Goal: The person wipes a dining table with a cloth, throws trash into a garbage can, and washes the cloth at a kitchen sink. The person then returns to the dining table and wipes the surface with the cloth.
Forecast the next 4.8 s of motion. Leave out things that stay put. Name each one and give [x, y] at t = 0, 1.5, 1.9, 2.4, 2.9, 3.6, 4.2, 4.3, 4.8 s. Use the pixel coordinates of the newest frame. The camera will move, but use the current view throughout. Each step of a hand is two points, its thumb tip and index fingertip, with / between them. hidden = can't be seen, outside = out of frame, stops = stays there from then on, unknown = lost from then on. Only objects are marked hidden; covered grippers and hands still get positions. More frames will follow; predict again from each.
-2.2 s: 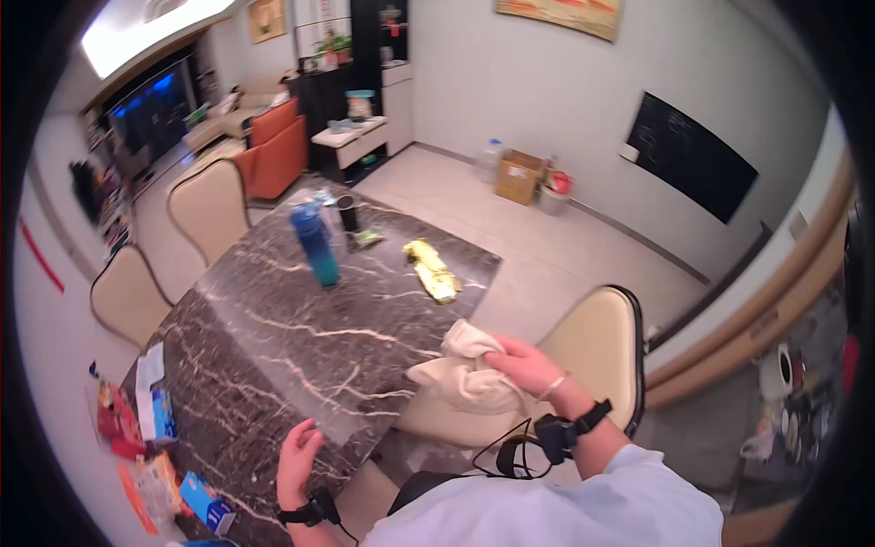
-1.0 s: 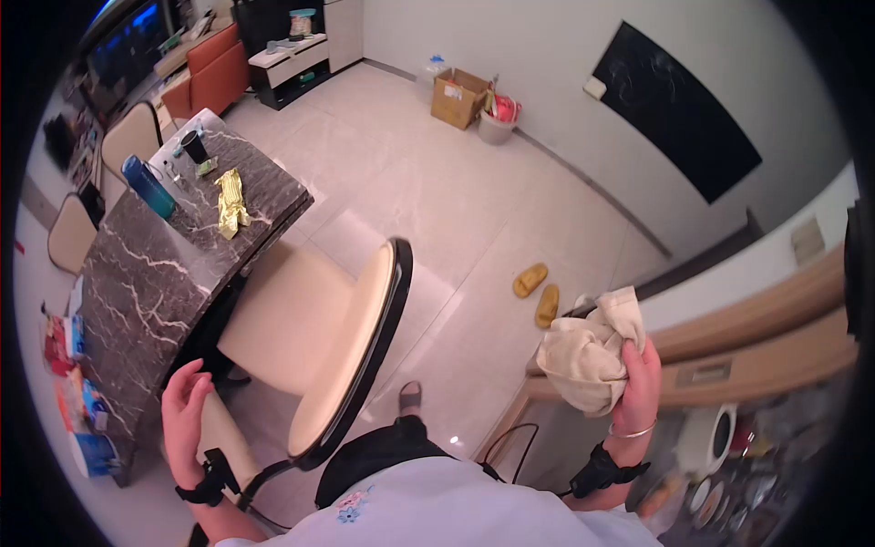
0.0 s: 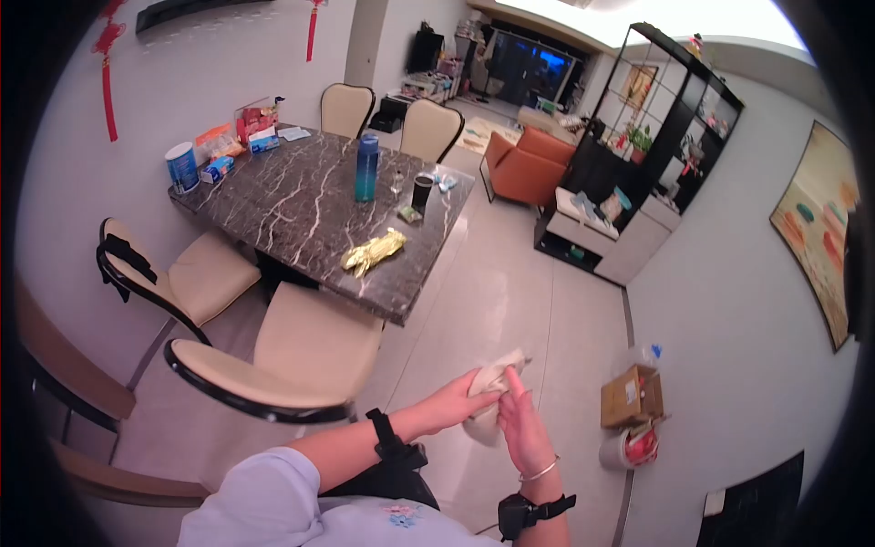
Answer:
beige cloth: [489, 394] [361, 265] [357, 224] [407, 265] [415, 233] [403, 209] [407, 214] [407, 213] [431, 210]
gold foil bag: [373, 252] [380, 215] [428, 198] [367, 246] stops
black metal cup: [421, 190] [421, 190] [421, 190] [421, 190] [421, 190] [421, 190] [445, 167] [451, 161] [419, 175]
left hand: [501, 392]/[504, 373] [378, 268]/[361, 251] [373, 222]/[357, 211] [423, 274]/[410, 259] [431, 232]/[419, 220] [415, 209]/[404, 197] [411, 208]/[397, 204] [410, 207]/[396, 202] [443, 214]/[436, 202]
right hand: [532, 385]/[509, 368] [403, 219]/[394, 209] [449, 205]/[442, 197] [387, 246]/[375, 233] [425, 221]/[414, 215] [452, 185]/[441, 177] [460, 164]/[453, 161] [465, 160]/[459, 156] [439, 169]/[430, 167]

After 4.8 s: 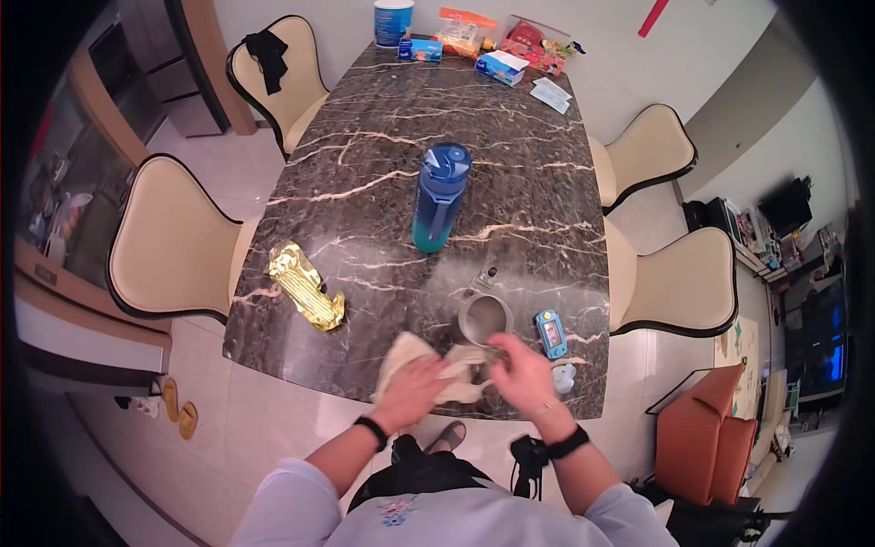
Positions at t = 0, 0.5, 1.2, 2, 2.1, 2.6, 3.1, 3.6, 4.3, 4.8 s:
beige cloth: [429, 369] [368, 375] [460, 398] [553, 307] [586, 315] [491, 365] [533, 289] [586, 389] [553, 253] [495, 240]
black metal cup: [483, 319] [404, 294] stops
blue handheld game toy: [550, 332] [550, 332] [550, 332] [632, 361] [652, 369] [672, 335] [621, 275] [513, 343] stops
light blue animal-shaped toy: [563, 377] [563, 377] [543, 390] [630, 376] [651, 384] [673, 351] [626, 290] [591, 296] [536, 303] [536, 303]
left hand: [432, 392]/[453, 373] [379, 400]/[390, 379] [467, 420]/[497, 408] [590, 312]/[583, 295] [616, 322]/[615, 308] [521, 358]/[513, 336] [568, 294]/[564, 266] [597, 390]/[589, 371] [597, 313]/[571, 318] [588, 343]/[550, 345]
right hand: [497, 359]/[495, 337] [431, 340]/[433, 310] [546, 394]/[549, 375] [629, 369]/[631, 358] [649, 378]/[650, 367] [672, 346]/[670, 333] [628, 291]/[619, 269] [533, 351]/[515, 323] [577, 277]/[560, 270] [523, 261]/[504, 254]

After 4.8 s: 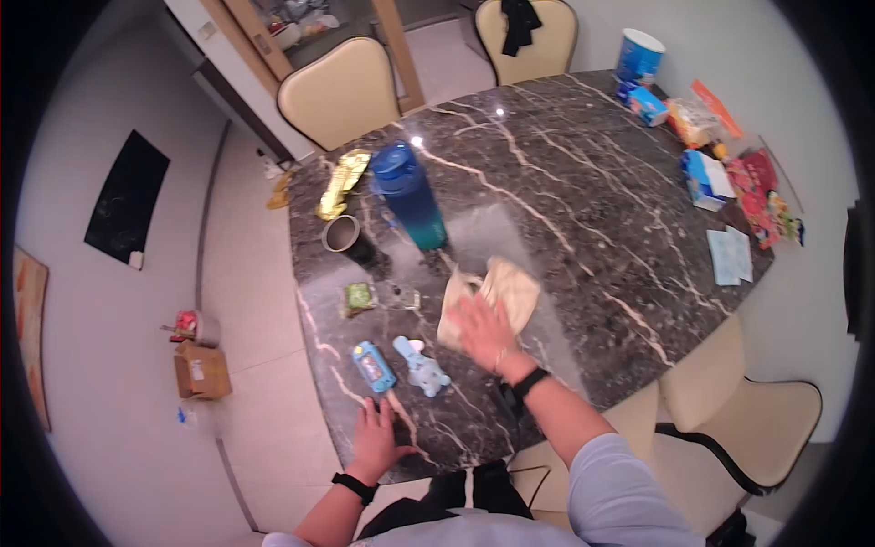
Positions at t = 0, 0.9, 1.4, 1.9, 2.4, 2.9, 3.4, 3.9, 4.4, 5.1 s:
beige cloth: [489, 302] [624, 387] [645, 354] [685, 216] [561, 304] [558, 209] [669, 302] [704, 272] stops
white and blue flat sachets: [730, 256] [730, 256] [730, 256] [730, 256] [730, 256] [730, 256] [730, 256] [725, 257] [729, 252] [698, 271]
left hand: [412, 448]/[382, 398] [412, 448]/[381, 396] [442, 448]/[423, 411] [520, 386]/[500, 324] [514, 386]/[496, 323] [513, 380]/[495, 328] [538, 348]/[522, 309] [578, 359]/[568, 296] [575, 362]/[564, 296] [679, 295]/[664, 289]
right hand: [465, 335]/[455, 309] [584, 396]/[596, 368] [610, 356]/[624, 330] [661, 224]/[666, 206] [539, 339]/[526, 320] [520, 224]/[529, 197] [641, 332]/[639, 302] [724, 272]/[738, 276] [737, 264]/[746, 265] [712, 297]/[719, 277]

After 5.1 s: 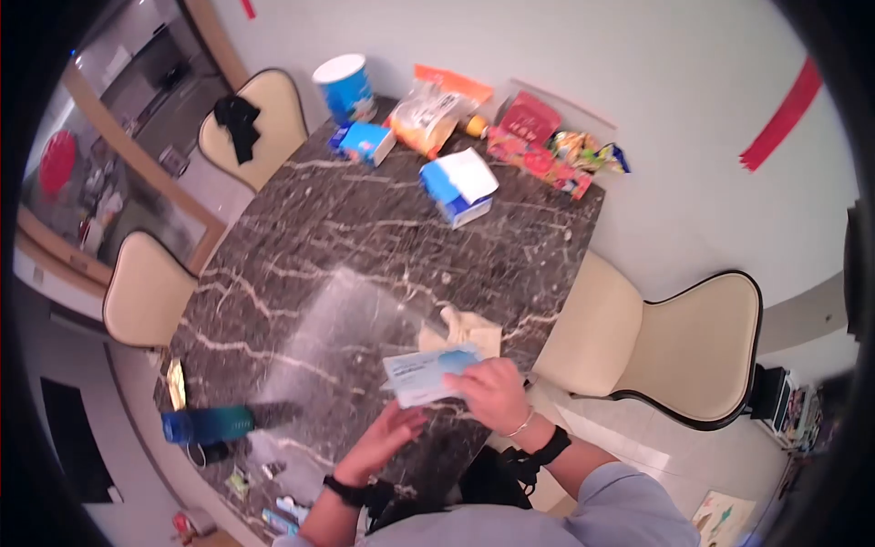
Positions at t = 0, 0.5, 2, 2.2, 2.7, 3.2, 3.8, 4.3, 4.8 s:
beige cloth: [462, 336] [456, 340] [499, 345] [459, 409] [434, 450] [409, 487] [524, 303] [547, 207] [547, 206]
white and blue flat sachets: [429, 375] [373, 377] [378, 356] [355, 387] [284, 491] [263, 500] [384, 353] [425, 261] [461, 265]
left hand: [409, 422]/[413, 397] [362, 377]/[360, 360] [377, 378]/[368, 350] [354, 416]/[343, 382] [295, 518]/[275, 491] [279, 528]/[256, 503] [376, 365]/[368, 344] [410, 248]/[414, 248] [452, 253]/[451, 260]
right hand: [462, 391]/[454, 373] [440, 365]/[439, 329] [475, 368]/[491, 330] [441, 435]/[445, 396] unknown

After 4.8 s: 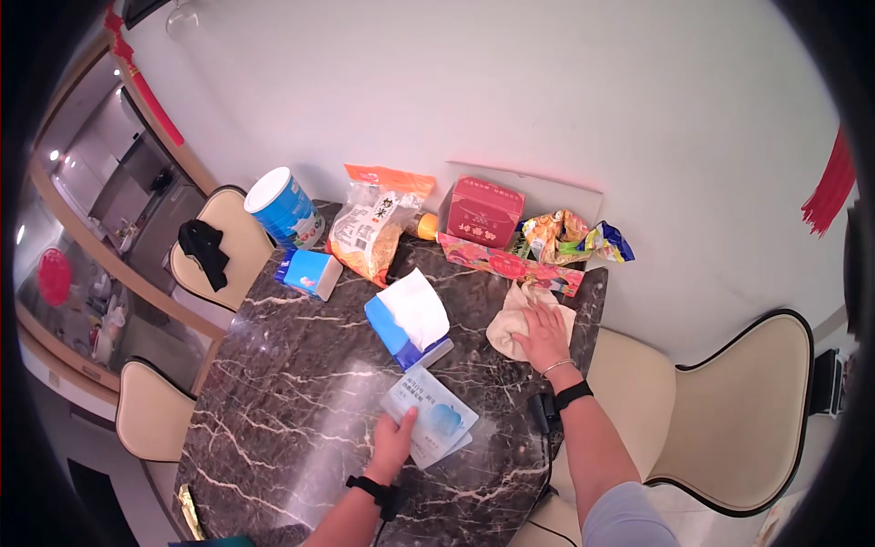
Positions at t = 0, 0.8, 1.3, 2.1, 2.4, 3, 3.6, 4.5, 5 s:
beige cloth: [529, 323] [504, 297] [510, 298] [493, 325] [494, 327] [583, 294] [509, 473] [424, 545] outside
white and blue flat sachets: [429, 416] [439, 425] [439, 425] [441, 425] [438, 426] [439, 424] [423, 411] [496, 366] [496, 366]
left hand: [413, 409]/[416, 412] [424, 420]/[418, 416] [425, 420]/[419, 418] [425, 421]/[418, 417] [426, 422]/[419, 418] [426, 421]/[419, 417] [402, 408]/[410, 402] outside outside
right hand: [514, 334]/[524, 307] [495, 304]/[498, 274] [499, 303]/[507, 275] [496, 341]/[488, 314] [479, 348]/[468, 322] [584, 308]/[590, 278] [500, 483]/[486, 463] outside/[392, 546] outside/[396, 544]

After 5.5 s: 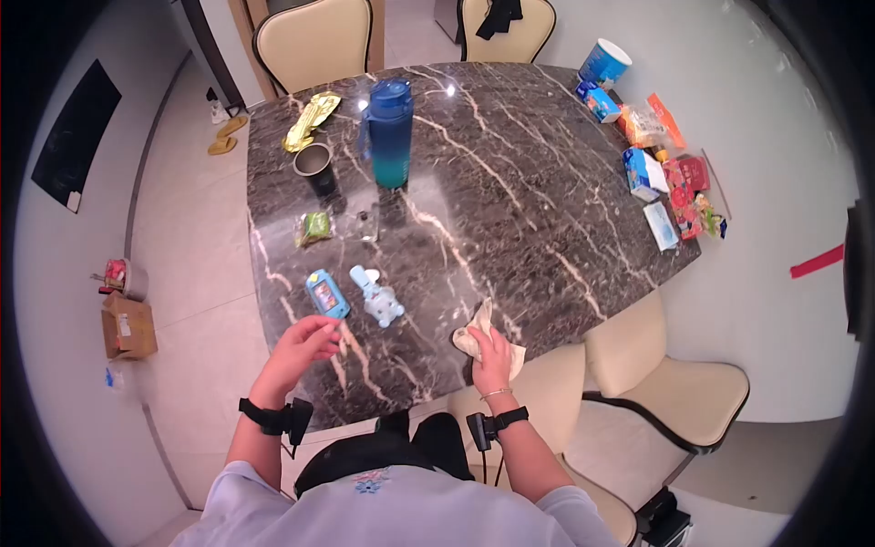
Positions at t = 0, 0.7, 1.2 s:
beige cloth: [487, 343] [328, 404] [223, 327]
left hand: [328, 323]/[337, 321] [171, 433]/[181, 423] unknown
right hand: [482, 353]/[472, 327] [322, 406]/[313, 387] [223, 320]/[226, 300]

